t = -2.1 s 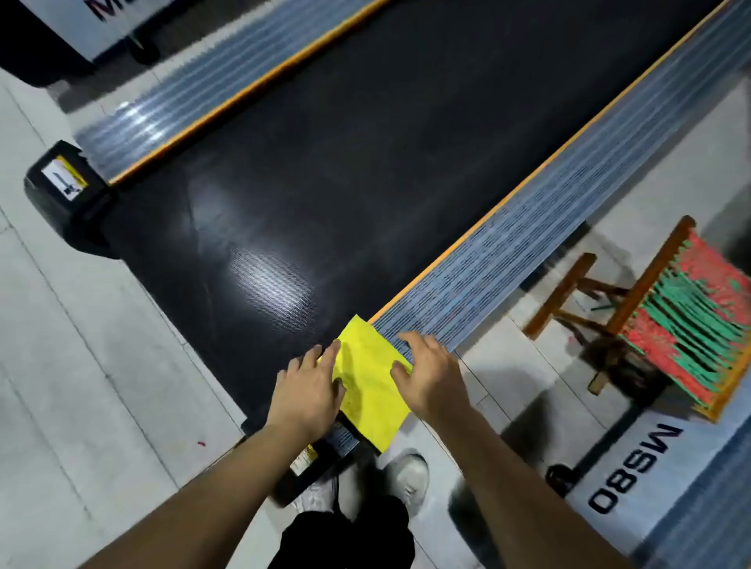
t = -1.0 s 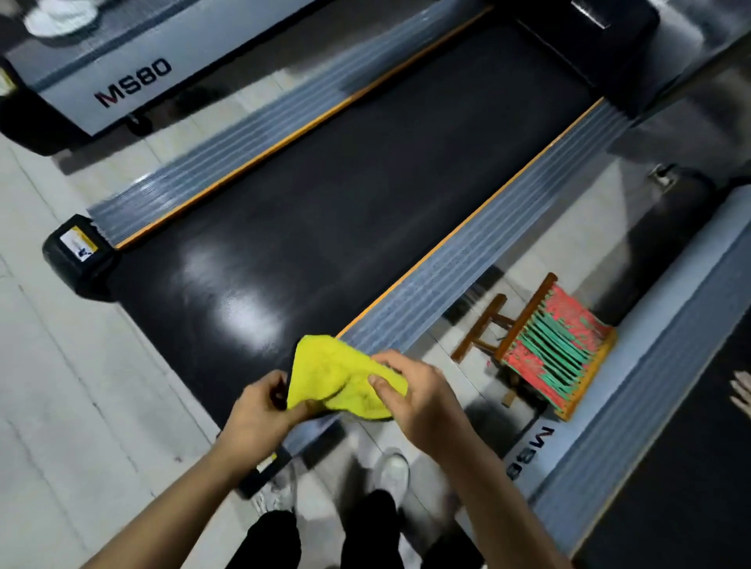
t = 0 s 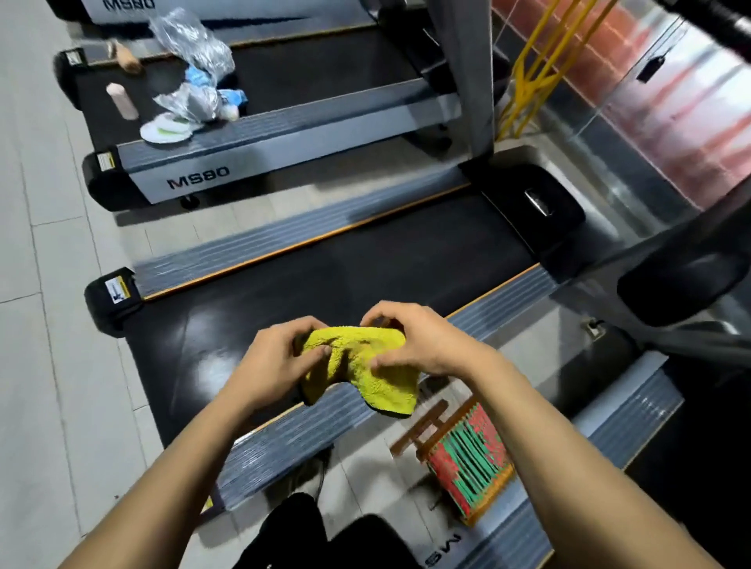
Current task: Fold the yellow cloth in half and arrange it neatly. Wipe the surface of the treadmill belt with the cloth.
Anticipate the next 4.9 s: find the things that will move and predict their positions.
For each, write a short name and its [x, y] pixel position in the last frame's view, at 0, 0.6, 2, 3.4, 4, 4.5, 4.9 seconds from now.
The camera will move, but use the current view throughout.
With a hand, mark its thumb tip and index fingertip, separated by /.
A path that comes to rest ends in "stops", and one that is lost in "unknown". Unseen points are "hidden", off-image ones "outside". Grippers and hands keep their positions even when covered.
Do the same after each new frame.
yellow cloth: [359, 361] [320, 299] [460, 270] [468, 237] [475, 202] [474, 200] [441, 217]
left hand: [328, 350]/[331, 343] [296, 311]/[293, 304] [451, 277]/[451, 277] [449, 247]/[444, 239] [447, 235]/[442, 224] [448, 234]/[442, 223] [447, 234]/[436, 228]
right hand: [369, 363]/[365, 332] [362, 286]/[351, 273] [463, 253]/[463, 248] [465, 243]/[465, 230] [470, 205]/[473, 196] [469, 206]/[469, 196] [440, 225]/[435, 213]

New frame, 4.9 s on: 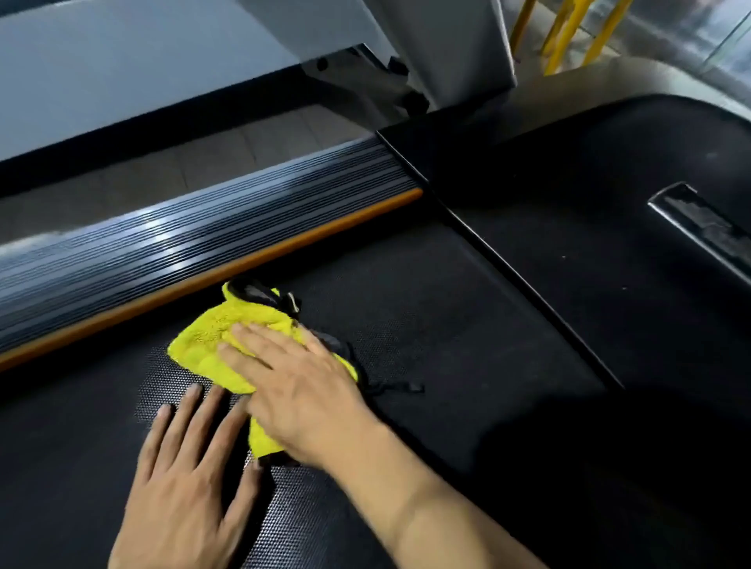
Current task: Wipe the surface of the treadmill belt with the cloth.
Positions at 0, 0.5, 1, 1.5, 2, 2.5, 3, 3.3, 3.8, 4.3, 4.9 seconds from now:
yellow cloth: [252, 352] [353, 324] [468, 301] [446, 272] [432, 251] [373, 326] [344, 425] [590, 410] [453, 472] [509, 567] [681, 567]
left hand: [258, 454]/[240, 402] [255, 461]/[249, 390] [259, 462]/[252, 390] [256, 458]/[247, 389] [253, 459]/[245, 389] [254, 458]/[247, 388] [258, 458]/[249, 389] [256, 458]/[249, 390] [254, 461]/[246, 391] outside/[366, 483] outside/[377, 494]
right hand: [240, 397]/[216, 344] [335, 371]/[329, 310] [438, 340]/[445, 289] [429, 291]/[446, 248] [415, 277]/[423, 232] [371, 369]/[366, 307] [330, 492]/[322, 410] [555, 454]/[568, 394] [452, 515]/[443, 438] outside/[493, 532] [632, 563]/[700, 538]

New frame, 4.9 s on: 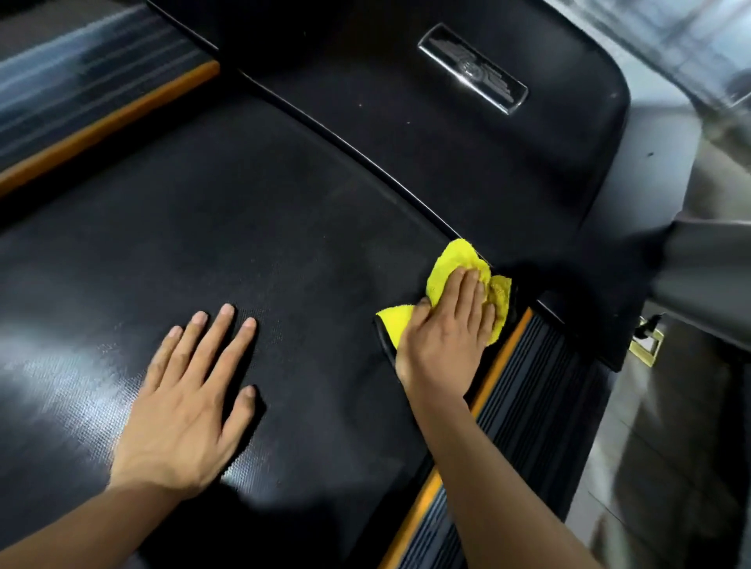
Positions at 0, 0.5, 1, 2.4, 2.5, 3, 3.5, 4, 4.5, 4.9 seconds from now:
yellow cloth: [455, 293] [320, 268] [296, 271] [159, 360] [163, 312] [54, 262] [23, 254] [239, 183] [86, 264] [144, 215]
left hand: [249, 388]/[245, 326] [247, 389]/[243, 326] [240, 381]/[218, 320] [59, 387]/[34, 333] [57, 385]/[32, 332] [56, 385]/[37, 332] [57, 385]/[39, 341] [57, 396]/[15, 343] [71, 482]/[26, 429] [61, 485]/[22, 431]
right hand: [428, 302]/[465, 274] [294, 300]/[310, 242] [272, 300]/[283, 250] [149, 410]/[107, 356] [159, 349]/[130, 299] [53, 302]/[15, 269] [17, 301]/[3, 263] [205, 211]/[216, 157] [75, 316]/[47, 271] [128, 247]/[111, 200]

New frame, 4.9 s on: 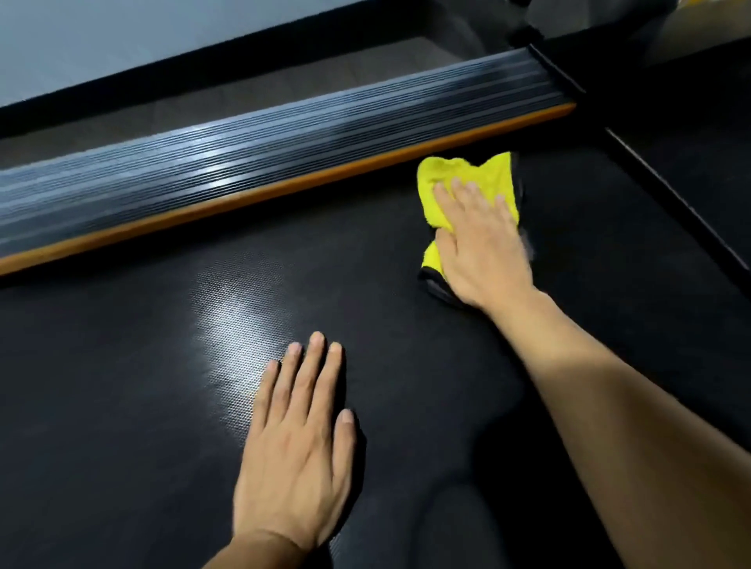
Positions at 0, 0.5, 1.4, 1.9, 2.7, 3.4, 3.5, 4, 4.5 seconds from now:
yellow cloth: [469, 214] [498, 294] [570, 349] [649, 407] [692, 484] outside outside [392, 530] [437, 389]
left hand: [344, 410]/[333, 348] [337, 412]/[319, 349] [342, 411]/[320, 346] [341, 413]/[316, 349] [341, 402]/[313, 347] [370, 435]/[363, 365] [372, 434]/[365, 364] [339, 432]/[343, 365] [191, 402]/[195, 334]
right hand: [446, 235]/[446, 193] [476, 333]/[473, 278] [526, 379]/[540, 317] [605, 425]/[618, 364] [644, 478]/[692, 433] [704, 444]/outside [724, 433]/outside outside/[356, 488] [393, 422]/[406, 352]

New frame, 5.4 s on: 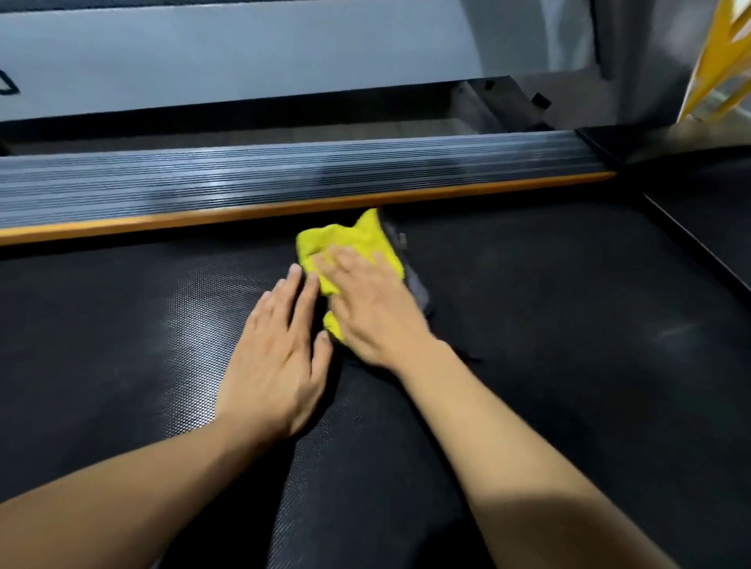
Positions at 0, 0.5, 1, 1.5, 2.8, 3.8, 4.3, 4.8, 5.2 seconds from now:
yellow cloth: [354, 264] [451, 242] [501, 267] [407, 322] [455, 471] [652, 534] [700, 520] [744, 507] [640, 508]
left hand: [326, 333]/[312, 279] [322, 332]/[305, 280] [314, 336]/[298, 283] [311, 336]/[298, 283] [371, 395]/[349, 349] [369, 406]/[353, 352] [370, 402]/[352, 352] [373, 404]/[355, 351] [340, 484]/[328, 407]
right hand: [338, 297]/[324, 260] [421, 251]/[426, 221] [476, 282]/[476, 245] [396, 360]/[381, 309] [423, 515]/[418, 428] [596, 514]/[671, 502] unknown

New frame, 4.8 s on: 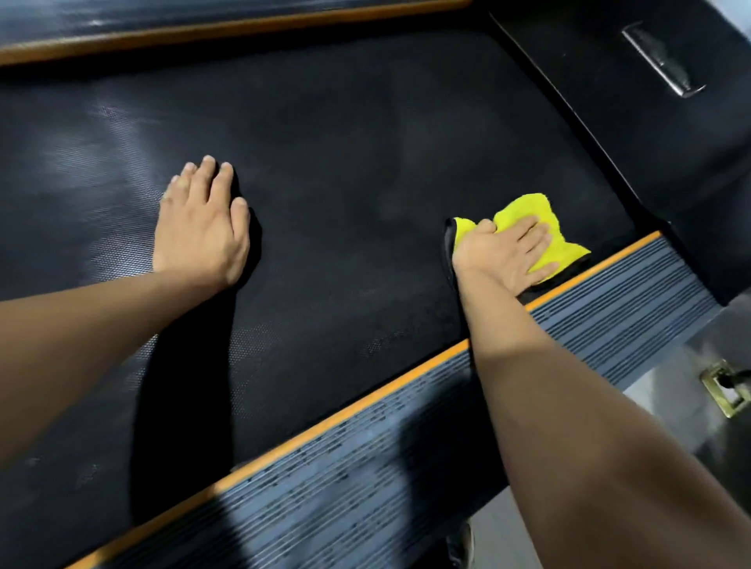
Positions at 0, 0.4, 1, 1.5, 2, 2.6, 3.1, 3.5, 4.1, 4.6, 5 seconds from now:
yellow cloth: [520, 242] [444, 245] [245, 214] [174, 99] [249, 92] [236, 109] [295, 154] [259, 161] [304, 185] [313, 231] [162, 335]
left hand: [238, 199]/[222, 167] [215, 249]/[202, 207] [88, 202]/[78, 158] [90, 198]/[55, 148] [81, 191]/[37, 149] [79, 189]/[39, 153] [74, 201]/[36, 161] [63, 287]/[29, 238] [49, 290]/[17, 242] stops
right hand: [489, 228]/[535, 223] [410, 253]/[435, 214] [215, 234]/[214, 184] [138, 115]/[143, 75] [222, 104]/[229, 68] [209, 129]/[216, 93] [272, 172]/[279, 132] [235, 184]/[238, 146] [274, 209]/[285, 169] [291, 256]/[294, 211] [149, 378]/[122, 318]

